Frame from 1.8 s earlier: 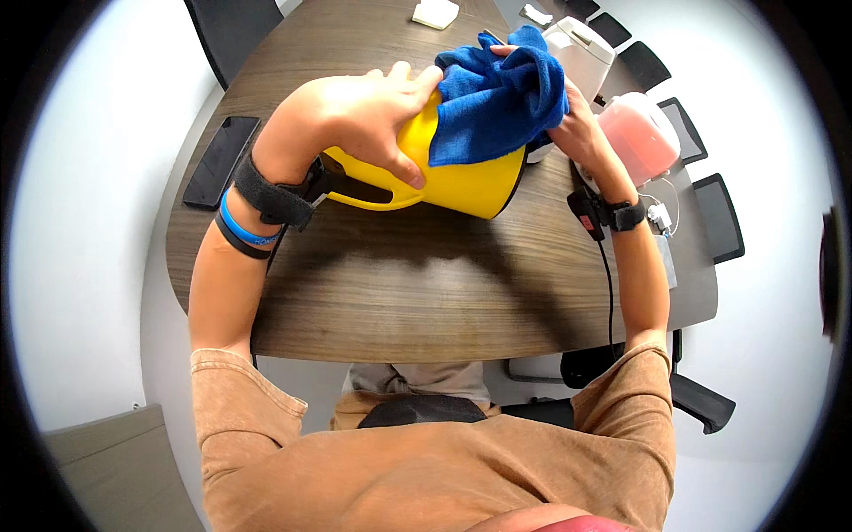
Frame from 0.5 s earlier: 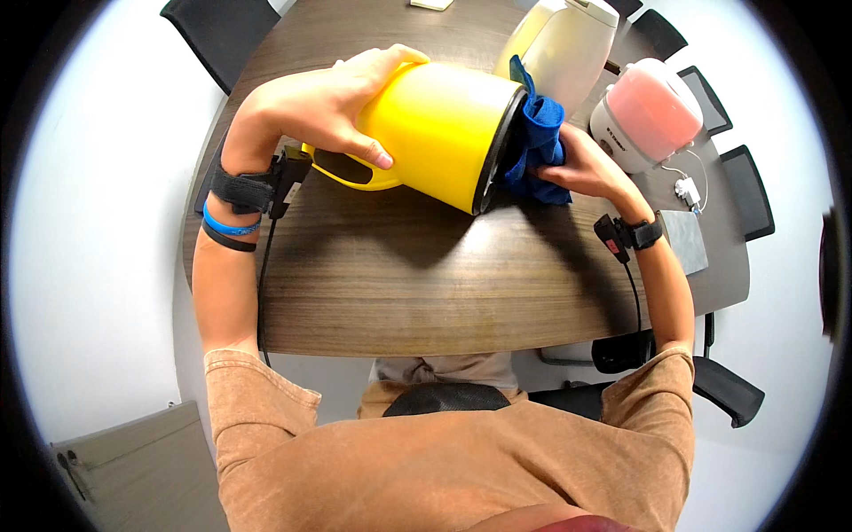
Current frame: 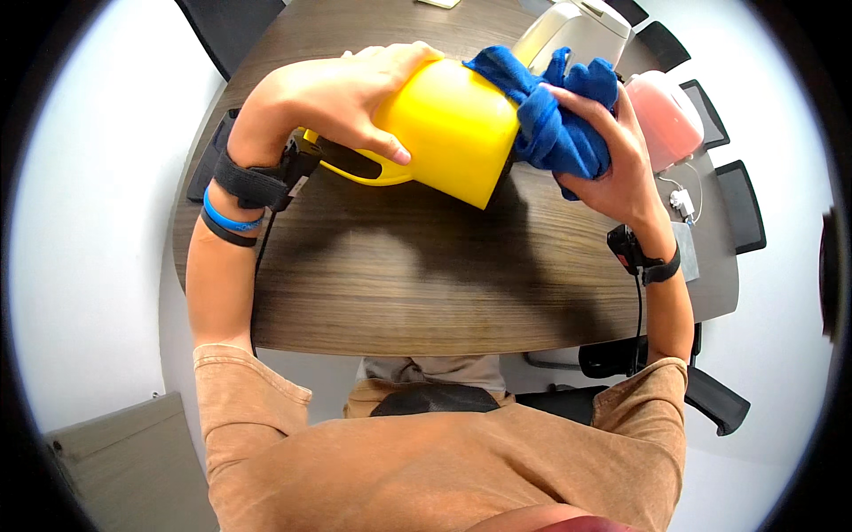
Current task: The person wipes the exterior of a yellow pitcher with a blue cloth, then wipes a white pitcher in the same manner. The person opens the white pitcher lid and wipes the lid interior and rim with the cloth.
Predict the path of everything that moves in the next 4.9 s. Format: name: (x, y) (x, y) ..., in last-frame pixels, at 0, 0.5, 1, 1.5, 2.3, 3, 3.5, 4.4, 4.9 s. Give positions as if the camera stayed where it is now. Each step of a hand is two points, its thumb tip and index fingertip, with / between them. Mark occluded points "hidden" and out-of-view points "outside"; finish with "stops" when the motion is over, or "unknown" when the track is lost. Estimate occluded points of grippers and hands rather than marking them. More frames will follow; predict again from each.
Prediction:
yellow pitcher: (429, 126) (434, 127) (433, 120) (448, 101) (422, 127) (438, 110) (439, 111) (447, 127) (436, 134)
blue cloth: (555, 120) (552, 118) (551, 122) (509, 183) (502, 104) (521, 160) (553, 181) (552, 142) (561, 121)
left hand: (402, 162)/(437, 61) (402, 159)/(441, 58) (405, 153)/(438, 52) (420, 115)/(446, 43) (401, 97)/(452, 61) (420, 82)/(455, 46) (410, 85)/(444, 49) (416, 151)/(441, 49) (392, 164)/(438, 60)
right hand: (556, 163)/(550, 95) (560, 147)/(551, 88) (550, 145)/(549, 102) (550, 202)/(526, 179) (517, 135)/(481, 88) (499, 262)/(476, 218) (519, 217)/(515, 174) (533, 133)/(534, 89) (551, 135)/(560, 89)

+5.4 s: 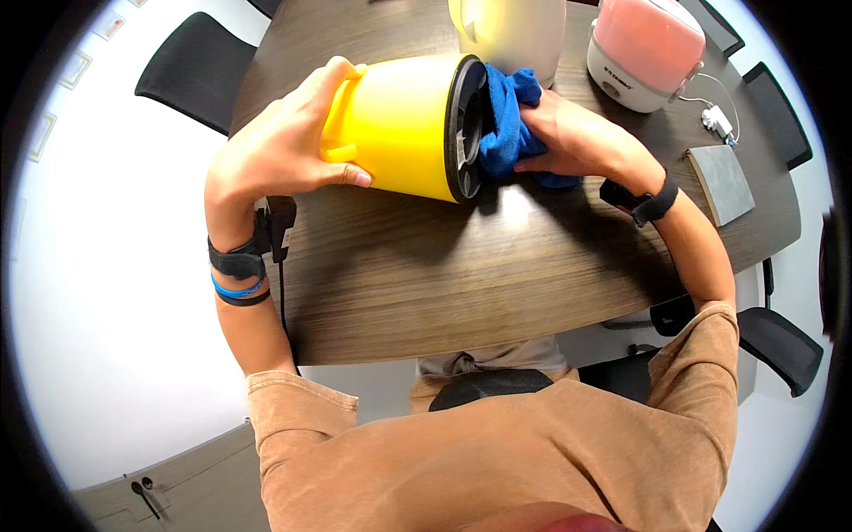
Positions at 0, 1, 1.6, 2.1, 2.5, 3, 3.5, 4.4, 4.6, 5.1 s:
yellow pitcher: (389, 126) (394, 125) (395, 118) (396, 117) (394, 118) (401, 120) (399, 116) (398, 109) (405, 113) (398, 119)
blue cloth: (511, 124) (506, 117) (513, 111) (517, 105) (512, 101) (516, 98) (513, 151) (503, 94) (515, 75) (503, 146)
left hand: (364, 177)/(365, 77) (376, 172)/(370, 72) (379, 175)/(361, 73) (385, 168)/(365, 65) (382, 167)/(363, 66) (382, 171)/(369, 66) (383, 171)/(363, 75) (387, 160)/(362, 66) (387, 166)/(372, 69) (375, 181)/(361, 80)
right hand: (526, 159)/(498, 109) (515, 119)/(494, 68) (522, 118)/(496, 68) (510, 116)/(484, 67) (508, 123)/(483, 72) (515, 100)/(490, 48) (540, 155)/(506, 126) (504, 97)/(482, 41) (512, 68)/(498, 22) (519, 164)/(485, 112)

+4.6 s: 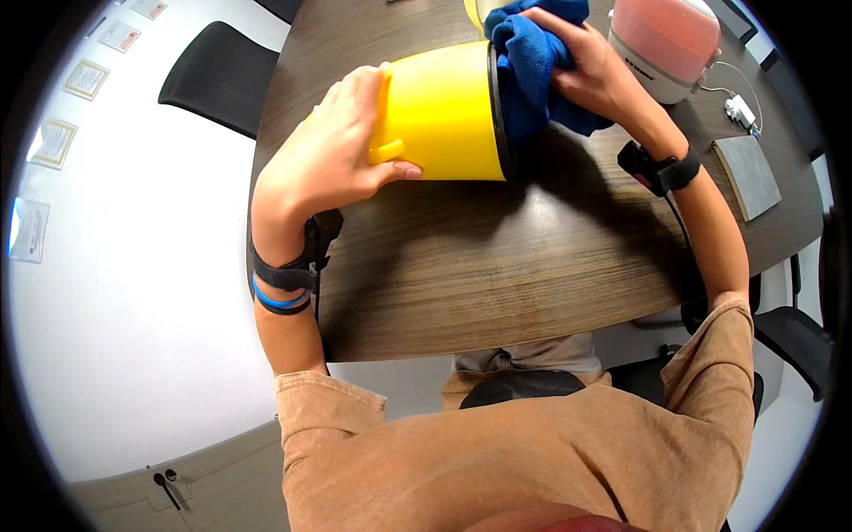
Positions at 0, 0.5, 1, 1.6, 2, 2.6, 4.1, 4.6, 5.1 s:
yellow pitcher: (429, 116) (422, 121) (423, 119) (421, 124) (423, 120) (412, 125) (416, 113) stops
blue cloth: (535, 72) (529, 144) (567, 87) (530, 135) (561, 170) (511, 75) (533, 154) (524, 111) (530, 151)
left hand: (414, 169)/(391, 73) (402, 184)/(382, 85) (405, 183)/(387, 84) (401, 185)/(387, 83) (405, 185)/(388, 82) (404, 179)/(384, 81) (417, 141)/(374, 81) (419, 145)/(376, 80) (414, 133)/(375, 79)
right hand: (531, 65)/(513, 19) (546, 162)/(509, 111) (589, 127)/(556, 28) (547, 143)/(538, 118) (575, 189)/(539, 143) (515, 86)/outside (541, 140)/(496, 58) (530, 102)/(502, 36) (534, 127)/(503, 106)

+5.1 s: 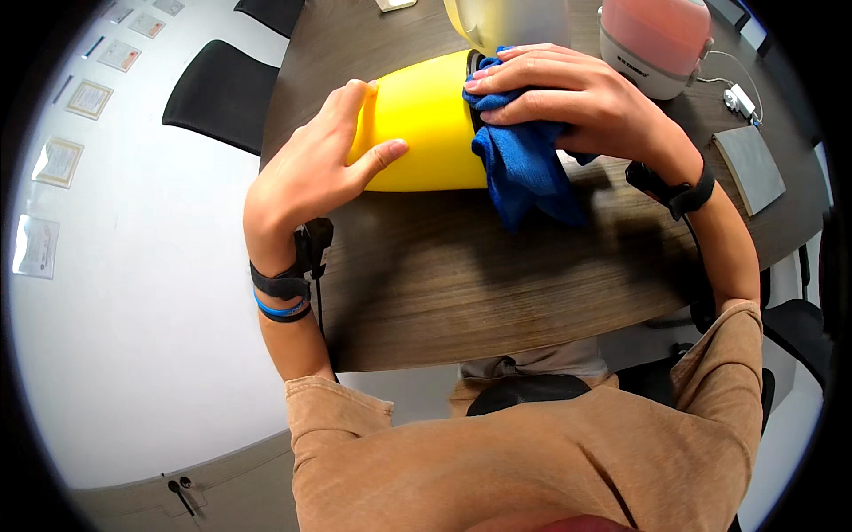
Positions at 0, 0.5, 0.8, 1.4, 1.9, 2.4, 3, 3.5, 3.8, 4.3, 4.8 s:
yellow pitcher: (413, 125) (415, 126) (414, 129) (411, 122) (414, 117) (418, 114) (420, 117) (434, 119) (437, 116) (430, 117) (419, 123)
blue cloth: (523, 157) (531, 128) (539, 159) (537, 194) (548, 221) (546, 234) (532, 186) (534, 114) (541, 201) (541, 144) (543, 150)
left hand: (407, 145)/(369, 93) (412, 152)/(373, 93) (405, 149)/(367, 97) (408, 167)/(365, 85) (410, 154)/(366, 81) (421, 147)/(373, 78) (432, 151)/(381, 74) (429, 157)/(381, 78) (428, 154)/(382, 76) (434, 145)/(382, 68) (418, 179)/(381, 81)
right hand: (527, 132)/(492, 114) (533, 94)/(502, 64) (553, 122)/(512, 94) (558, 184)/(518, 129) (568, 198)/(520, 154) (566, 211)/(517, 167) (546, 167)/(491, 110) (545, 109)/(487, 54) (556, 176)/(502, 147) (559, 121)/(507, 82) (546, 123)/(510, 73)

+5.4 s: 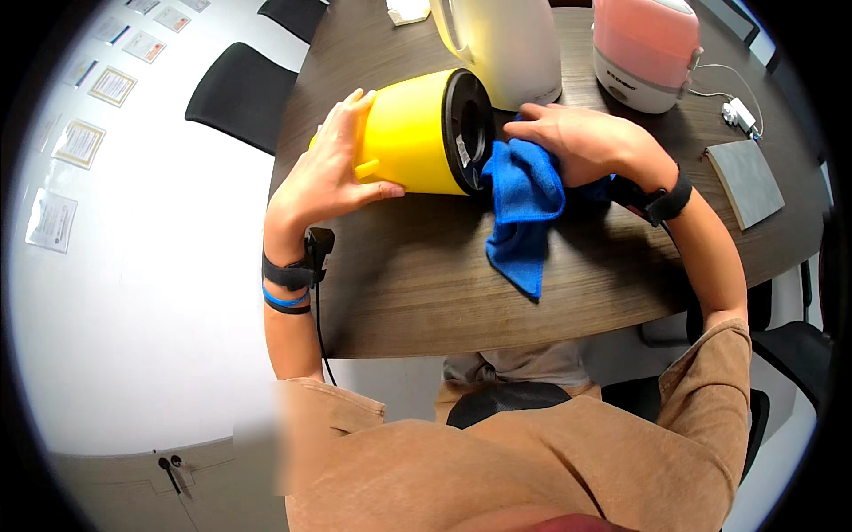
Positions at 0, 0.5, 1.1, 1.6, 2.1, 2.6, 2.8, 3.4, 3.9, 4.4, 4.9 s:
yellow pitcher: (406, 134) (402, 143) (409, 135) (395, 98) (383, 105) (335, 45) stops
blue cloth: (524, 202) (539, 174) (533, 174) (530, 177) (537, 175) (535, 174) (530, 175) (531, 173) (531, 172) (556, 160) (497, 20)
white pitcher: (506, 45) (506, 45) (506, 45) (506, 45) (506, 45) (506, 45) (506, 45) (506, 45) (506, 45) (479, 35) (412, 74)
left hand: (399, 190)/(376, 97) (334, 160)/(314, 127) (316, 108)/(310, 105) (338, 66)/(313, 61) (360, 150)/(366, 131) (336, 125)/(341, 116) (339, 111)/(336, 109) (448, 78)/(424, 59) (458, 50)/(438, 38) (443, 44)/(434, 50) (435, 92)/(431, 91)
right hand: (554, 172)/(517, 135) (571, 161)/(543, 109) (569, 160)/(541, 110) (569, 159)/(544, 112) (569, 160)/(543, 110) (569, 161)/(545, 112) (566, 161)/(546, 114) (561, 163)/(544, 115) (560, 161)/(542, 115) (565, 136)/(540, 94) (501, 31)/outside

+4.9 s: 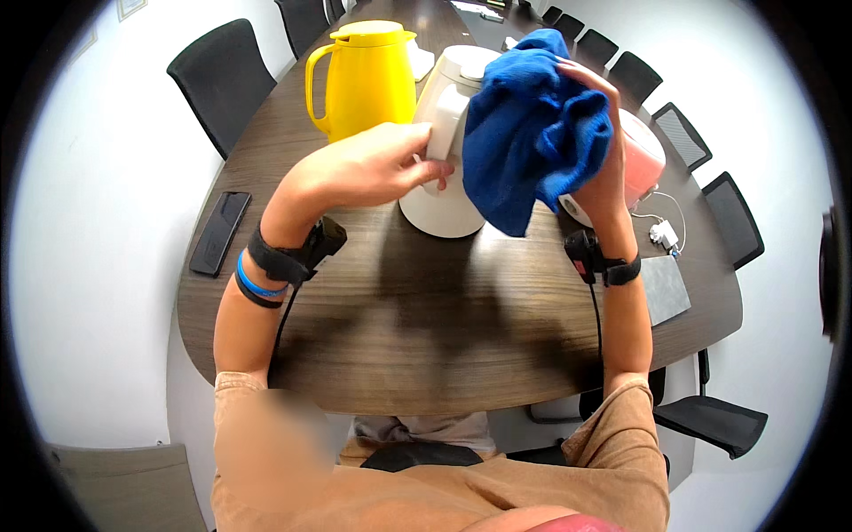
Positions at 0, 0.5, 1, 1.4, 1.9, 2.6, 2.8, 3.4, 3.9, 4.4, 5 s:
blue cloth: (532, 133) (519, 176) (530, 187) (529, 238) (538, 206) (506, 231) (508, 238) (529, 218) (507, 247) (506, 249) (517, 244)
white pitcher: (446, 146) (440, 144) (441, 153) (439, 161) (410, 171) (425, 180) (426, 183) (421, 181) (420, 179) (423, 181) (419, 187)
left hand: (448, 168)/(437, 164) (430, 129)/(444, 67) (442, 148)/(451, 68) (434, 144)/(469, 69) (436, 163)/(456, 76) (423, 170)/(475, 81) (426, 171)/(451, 67) (425, 177)/(445, 70) stops
right hand: (525, 140)/(562, 74) (533, 181)/(527, 131) (527, 193)/(536, 123) (558, 193)/(552, 168) (569, 108)/(587, 98) (517, 139)/(528, 102) (520, 146)/(529, 105) (594, 127)/(578, 114) (505, 206)/(502, 177) (496, 212)/(498, 184) (547, 187)/(552, 173)

